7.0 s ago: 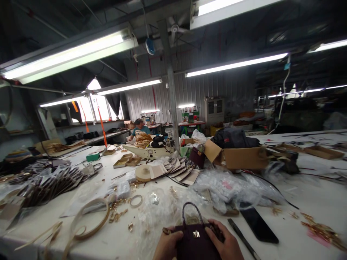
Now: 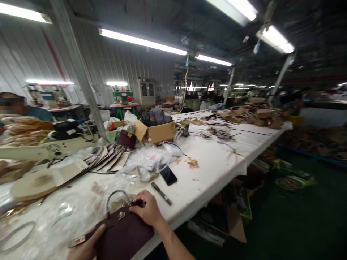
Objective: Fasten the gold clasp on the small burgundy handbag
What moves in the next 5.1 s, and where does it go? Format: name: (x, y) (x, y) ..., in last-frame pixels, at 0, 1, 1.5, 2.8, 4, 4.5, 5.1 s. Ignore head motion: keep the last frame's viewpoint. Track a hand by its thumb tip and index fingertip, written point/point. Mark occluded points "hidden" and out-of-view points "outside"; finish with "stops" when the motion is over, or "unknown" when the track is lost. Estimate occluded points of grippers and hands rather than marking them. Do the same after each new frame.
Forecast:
small burgundy handbag with gold clasp: (124, 231) (124, 237) (124, 236) (123, 240) (123, 229) (124, 231) (126, 234)
right hand: (127, 211)/(132, 204) (133, 205)/(133, 203) (135, 199)/(134, 201) (132, 211)/(130, 207) (136, 204)/(133, 201) (198, 165)/(196, 164) (183, 167)/(186, 166)

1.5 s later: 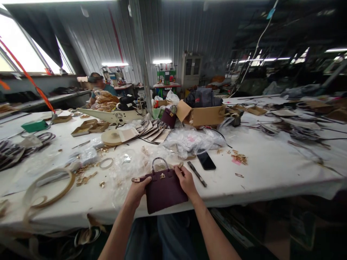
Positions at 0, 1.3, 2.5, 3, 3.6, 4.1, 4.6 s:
small burgundy handbag with gold clasp: (164, 189) (164, 191) (165, 184) (165, 186) (165, 188) (159, 196) (157, 197)
tiny gold hardware piece: hidden hidden hidden hidden (234, 153) (150, 185) (151, 180)
right hand: (175, 168)/(173, 169) (171, 175)/(170, 171) (175, 172)/(173, 168) (248, 159)/(245, 158) (229, 155)/(231, 156) (150, 186)/(150, 185) (150, 181)/(151, 178)

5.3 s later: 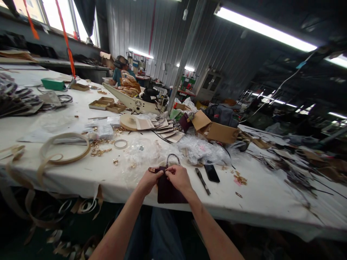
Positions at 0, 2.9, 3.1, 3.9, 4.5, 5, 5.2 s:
left hand: (166, 172)/(165, 173) (173, 172)/(168, 174) (173, 172)/(168, 174) (170, 171)/(168, 175) (168, 172)/(167, 174) stops
right hand: (167, 172)/(165, 172) (249, 176)/(248, 180) (208, 182)/(205, 181) (182, 173)/(184, 176) (185, 175)/(183, 177) (183, 175)/(180, 177) (181, 175)/(180, 177)

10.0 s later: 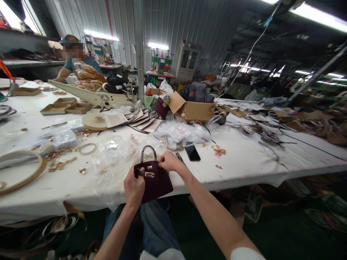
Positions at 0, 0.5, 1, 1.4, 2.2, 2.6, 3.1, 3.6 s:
small burgundy handbag with gold clasp: (153, 181) (151, 181) (149, 183) (146, 183) (146, 183) (148, 179) stops
left hand: (142, 169)/(142, 169) (140, 166)/(140, 167) (140, 168)/(140, 168) (135, 168)/(137, 165) (135, 169)/(135, 167) (138, 165)/(136, 165) stops
right hand: (162, 167)/(160, 169) (161, 164)/(162, 157) (159, 165)/(157, 165) (156, 164)/(157, 162) (155, 168)/(154, 163) (189, 155)/(198, 148) (192, 159)/(200, 152) (193, 158)/(202, 153)

